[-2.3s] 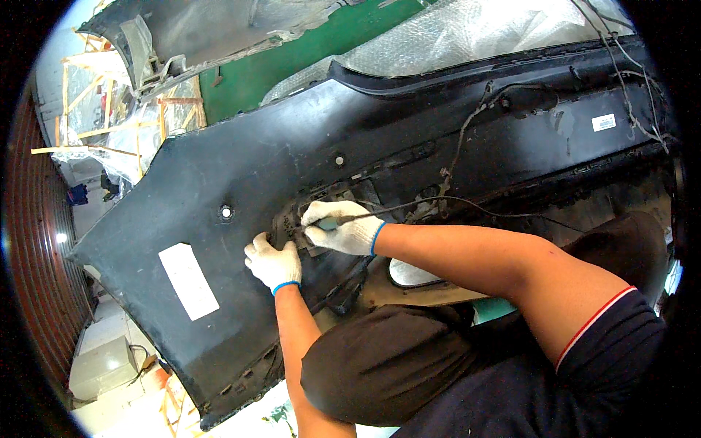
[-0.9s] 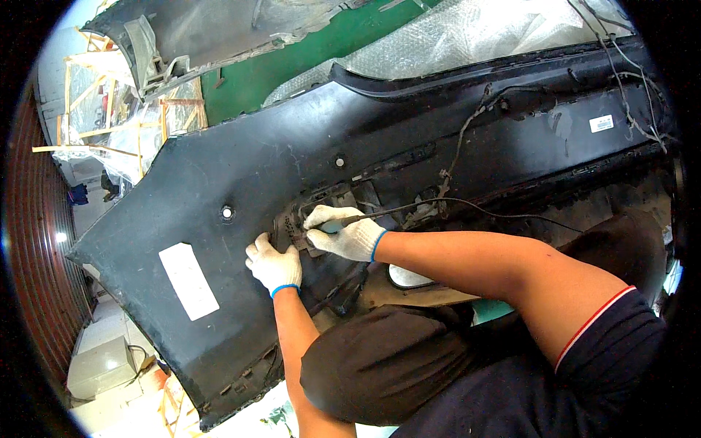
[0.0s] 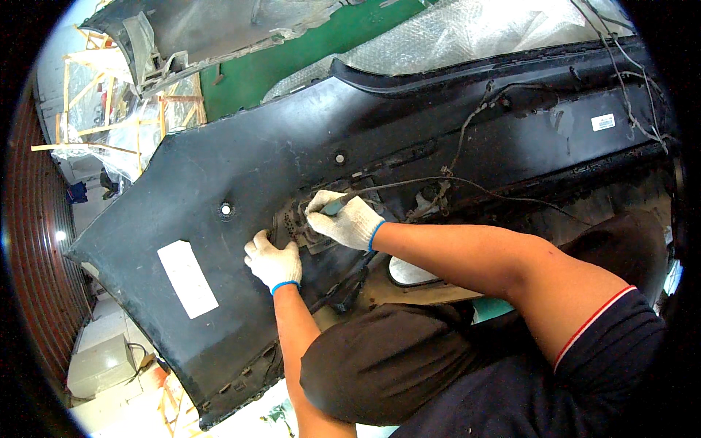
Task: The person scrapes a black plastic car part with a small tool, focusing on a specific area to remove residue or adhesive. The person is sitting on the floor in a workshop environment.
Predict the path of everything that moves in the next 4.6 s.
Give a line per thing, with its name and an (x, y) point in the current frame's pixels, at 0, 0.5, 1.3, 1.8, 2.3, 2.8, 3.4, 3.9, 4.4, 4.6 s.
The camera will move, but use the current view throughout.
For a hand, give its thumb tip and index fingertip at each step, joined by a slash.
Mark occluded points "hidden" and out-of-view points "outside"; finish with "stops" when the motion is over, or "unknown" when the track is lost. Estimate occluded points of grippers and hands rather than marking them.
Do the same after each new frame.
corded soldering iron with teal handle: (332, 207) (331, 222) (334, 202) (336, 218) (335, 210) (330, 211) (327, 226) (326, 215) (325, 228) (329, 226)
right hand: (310, 219)/(312, 215) (312, 234)/(309, 227) (313, 214)/(313, 211) (315, 229)/(314, 223) (313, 222)/(314, 218) (310, 222)/(311, 220) (310, 239)/(309, 234) (306, 227)/(307, 225) (308, 239)/(306, 235) (310, 240)/(308, 235)

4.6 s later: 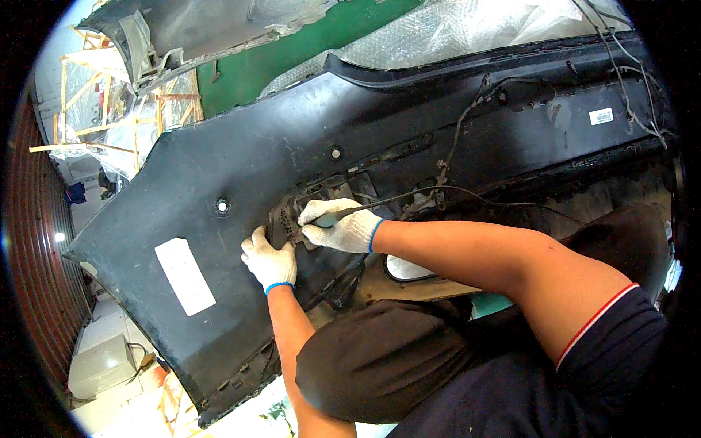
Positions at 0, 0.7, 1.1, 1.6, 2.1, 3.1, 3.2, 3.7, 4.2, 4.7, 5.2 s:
corded soldering iron with teal handle: (324, 221) (328, 207) (326, 214) (326, 207) (326, 204) (332, 196) (332, 197) (329, 207) (324, 217) (327, 206) (326, 217)
right hand: (306, 236)/(304, 230) (307, 220)/(308, 216) (306, 227)/(306, 223) (306, 221)/(306, 218) (306, 217)/(307, 213) (310, 209)/(310, 207) (310, 210)/(310, 207) (310, 218)/(308, 214) (305, 228)/(306, 222) (307, 217)/(309, 216) (306, 228)/(308, 224)

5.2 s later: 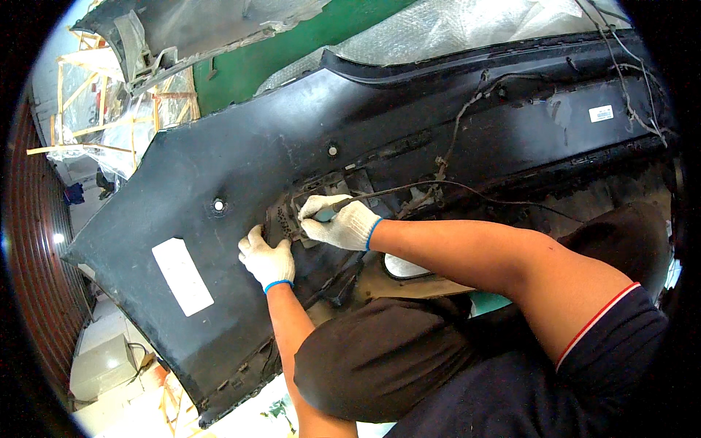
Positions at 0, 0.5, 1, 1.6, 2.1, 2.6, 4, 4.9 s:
corded soldering iron with teal handle: (323, 215) (323, 208) (324, 206) (323, 214) (325, 200) (327, 207) (325, 206) (328, 190)
right hand: (303, 226)/(305, 222) (304, 221)/(304, 216) (303, 220)/(304, 217) (303, 227)/(303, 223) (304, 215)/(305, 214) (307, 222)/(306, 221) (305, 218)/(307, 215) (304, 204)/(305, 201)

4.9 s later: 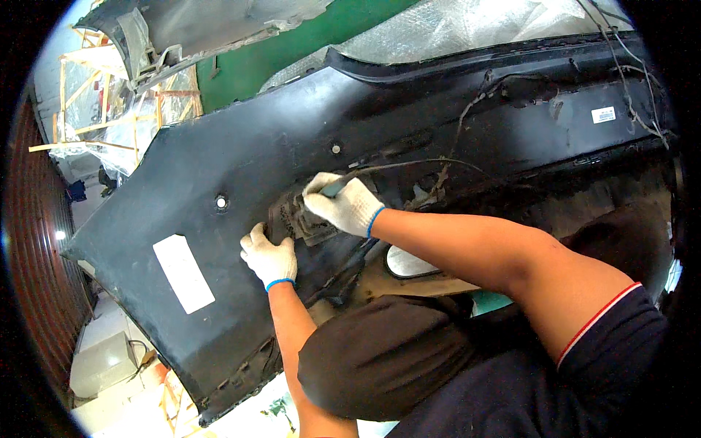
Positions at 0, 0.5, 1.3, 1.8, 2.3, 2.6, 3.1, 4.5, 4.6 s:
corded soldering iron with teal handle: (331, 189) (323, 197) (319, 218) (333, 187) (324, 200) (315, 217) (324, 187) (330, 165) (339, 146)
left hand: (284, 241)/(259, 226) (283, 242)/(260, 226) (285, 241)/(259, 226) (285, 241)/(258, 226) (285, 241)/(259, 225) (285, 240)/(259, 225) (282, 241)/(260, 226) (285, 241)/(261, 215) (286, 240)/(269, 206)
right hand: (306, 203)/(307, 200) (302, 208)/(301, 203) (299, 229)/(298, 223) (309, 199)/(309, 197) (303, 210)/(304, 207) (297, 228)/(298, 222) (300, 200)/(303, 200) (318, 160)/(317, 168) (336, 137)/(334, 146)

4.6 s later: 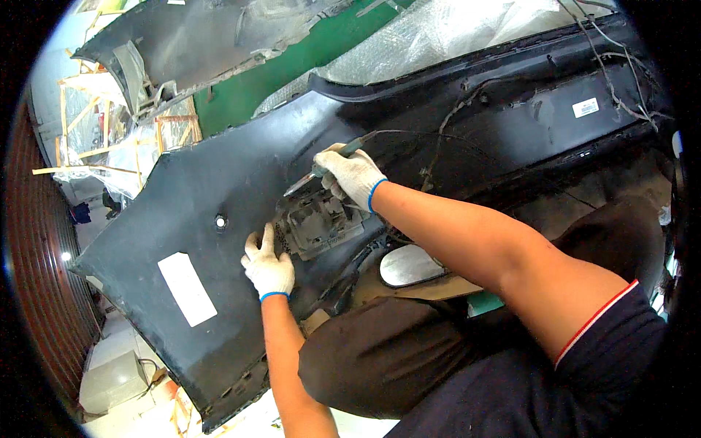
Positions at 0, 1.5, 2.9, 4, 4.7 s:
corded soldering iron with teal handle: (324, 166) (348, 212) (349, 245) (352, 253) (348, 241)
left hand: (283, 257)/(266, 225) (357, 288)/(327, 268) (351, 270)/(333, 271) (306, 266)/(263, 264) (306, 261)/(257, 258)
right hand: (321, 158)/(320, 166) (328, 228)/(325, 224) (335, 259)/(329, 252) (338, 261)/(332, 254) (335, 254)/(330, 245)

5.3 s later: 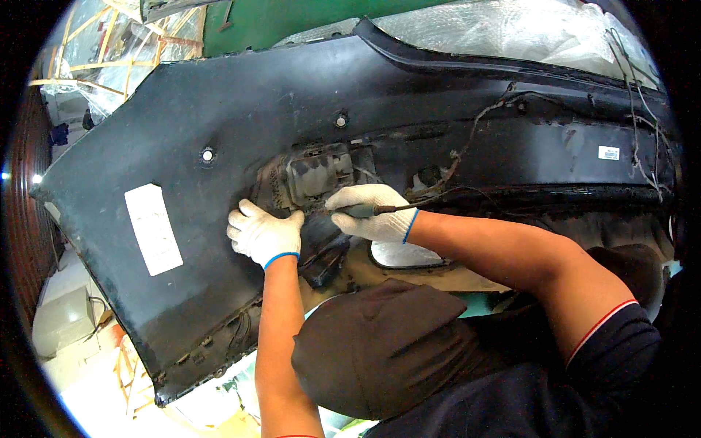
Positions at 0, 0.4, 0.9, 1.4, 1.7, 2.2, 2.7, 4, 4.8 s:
corded soldering iron with teal handle: (353, 211) (352, 219) (359, 213) (356, 219) (355, 225) (361, 209) (359, 211) (349, 217) (344, 215)

